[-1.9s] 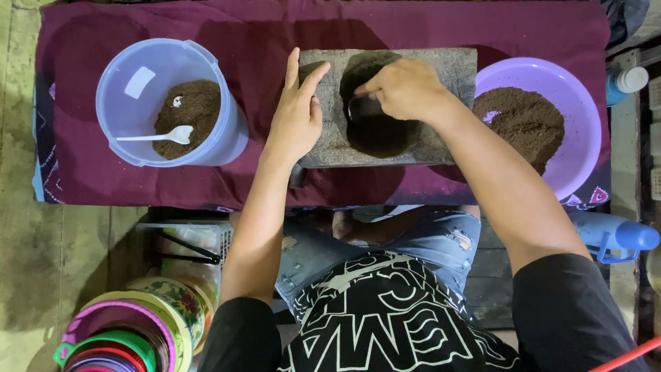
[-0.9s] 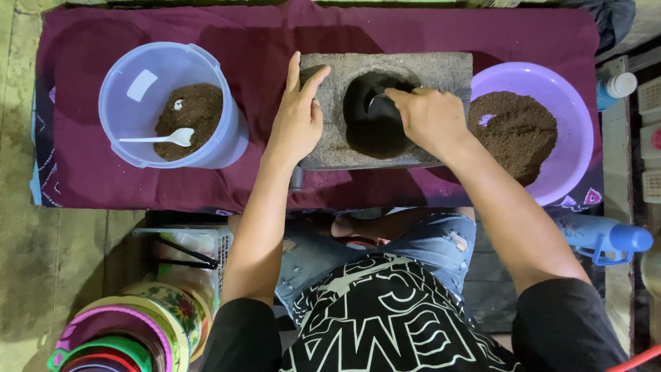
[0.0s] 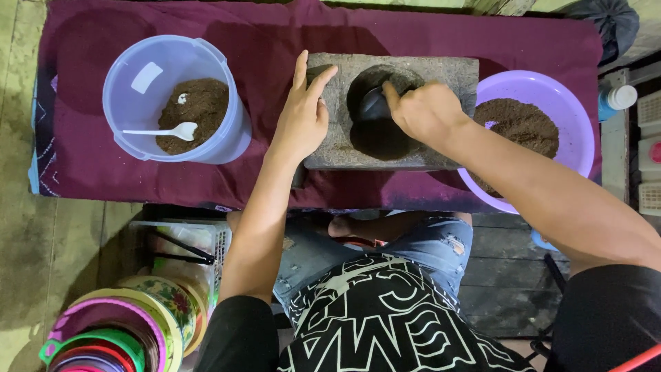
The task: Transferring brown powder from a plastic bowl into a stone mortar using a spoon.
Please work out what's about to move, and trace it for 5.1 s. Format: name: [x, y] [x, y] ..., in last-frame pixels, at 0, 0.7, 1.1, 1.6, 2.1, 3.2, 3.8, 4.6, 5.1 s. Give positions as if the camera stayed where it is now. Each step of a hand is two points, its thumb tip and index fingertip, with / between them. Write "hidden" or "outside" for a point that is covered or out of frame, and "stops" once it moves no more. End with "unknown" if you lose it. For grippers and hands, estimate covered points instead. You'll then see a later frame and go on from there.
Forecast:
metal spoon: [374, 98] [372, 108] [373, 108] [381, 120] [384, 137] [385, 146] [437, 119] [525, 163] [519, 179]
left hand: [318, 106]/[336, 68] [317, 105]/[336, 69] [318, 104]/[337, 68] [319, 105]/[338, 68] [318, 106]/[337, 69] [321, 105]/[340, 68] [351, 100]/[370, 75] [476, 104]/[480, 99] [479, 102]/[483, 98]
right hand: [427, 106]/[387, 82] [411, 99]/[375, 94] [414, 105]/[379, 92] [416, 124]/[418, 139] [419, 132]/[402, 135] [417, 132]/[402, 141] [483, 107]/[460, 115] [528, 172]/[532, 163] [522, 182]/[524, 186]

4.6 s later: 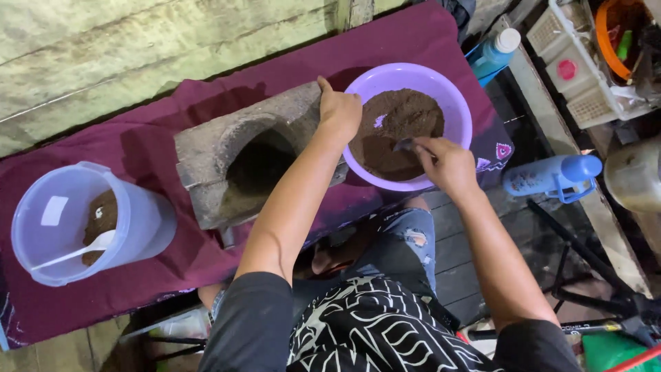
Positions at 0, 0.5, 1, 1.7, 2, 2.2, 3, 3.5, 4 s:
metal spoon: [409, 145] [416, 159] [378, 159] [402, 151] [435, 110] [432, 109] [419, 106] [419, 112] [420, 99]
right hand: [416, 150]/[414, 142] [418, 160]/[423, 163] [387, 136]/[390, 145] [401, 145]/[402, 141] [453, 122]/[449, 118] [424, 148]/[423, 147] [435, 111]/[432, 104] [435, 116]/[433, 112] [443, 108]/[438, 100]

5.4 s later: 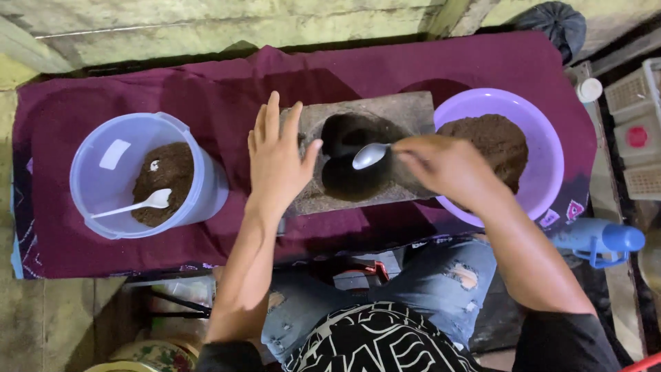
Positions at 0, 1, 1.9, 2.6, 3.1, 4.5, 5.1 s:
metal spoon: [378, 152] [351, 159] [338, 155] [342, 167] [350, 150] [345, 147] [335, 152]
left hand: [318, 144]/[300, 107] [308, 153]/[298, 114] [297, 139]/[293, 108] [296, 136]/[293, 106] [298, 141]/[295, 109] [299, 137]/[292, 106] [302, 137]/[293, 106]
right hand: [401, 153]/[395, 151] [373, 162]/[373, 165] [356, 155]/[354, 157] [366, 152]/[360, 164] [371, 151]/[359, 149] [368, 143]/[357, 140] [361, 144]/[342, 138]

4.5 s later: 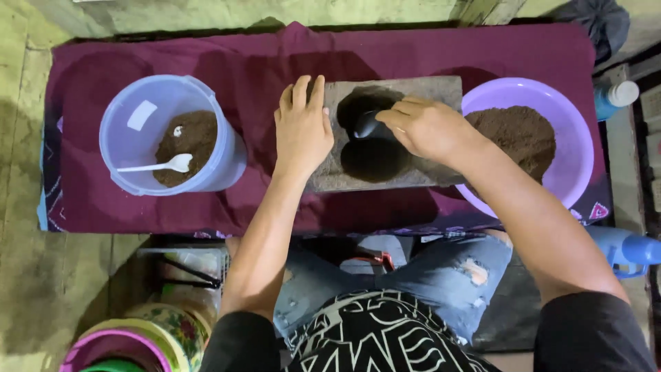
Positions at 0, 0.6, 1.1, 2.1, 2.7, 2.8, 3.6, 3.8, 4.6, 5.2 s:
metal spoon: [368, 124] [357, 130] [362, 129] [373, 159] [375, 150] [374, 139] [363, 133] [363, 134] [368, 138] [372, 148]
right hand: [392, 122]/[381, 118] [384, 124]/[365, 117] [386, 130]/[371, 118] [392, 150]/[367, 159] [395, 144]/[375, 150] [398, 132]/[372, 139] [400, 134]/[368, 120] [398, 135]/[369, 119] [401, 139]/[378, 124] [413, 144]/[409, 157]

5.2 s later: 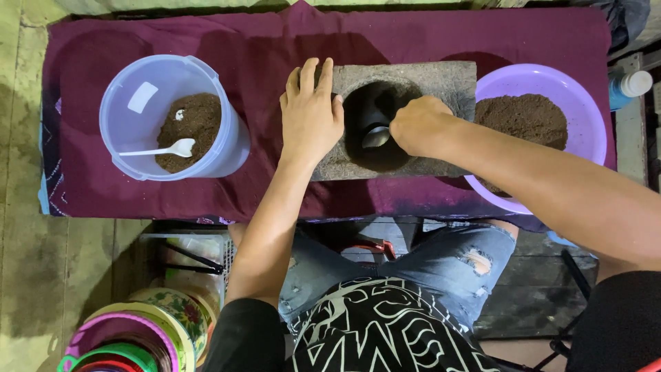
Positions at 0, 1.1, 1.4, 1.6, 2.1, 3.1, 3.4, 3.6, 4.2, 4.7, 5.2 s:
metal spoon: [379, 135] [381, 151] [381, 155] [383, 156] [415, 139] [549, 171] [527, 177] [528, 162] [538, 149] [536, 173] [557, 167]
left hand: [336, 98]/[327, 62] [337, 97]/[328, 62] [337, 102]/[329, 63] [337, 103]/[329, 64] [339, 97]/[339, 65] [493, 130]/[488, 128] [487, 128]/[488, 126] [485, 133]/[483, 133] [484, 130]/[476, 135] [485, 128]/[480, 131] [429, 147]/[440, 137]
right hand: [423, 131]/[417, 145] [415, 140]/[397, 145] [411, 144]/[403, 152] [416, 139]/[403, 150] [456, 118]/[435, 128] [560, 181]/[563, 178] [543, 187]/[540, 185] [544, 170]/[544, 167] [551, 158]/[551, 151] [540, 179]/[543, 179] [579, 173]/[596, 149]

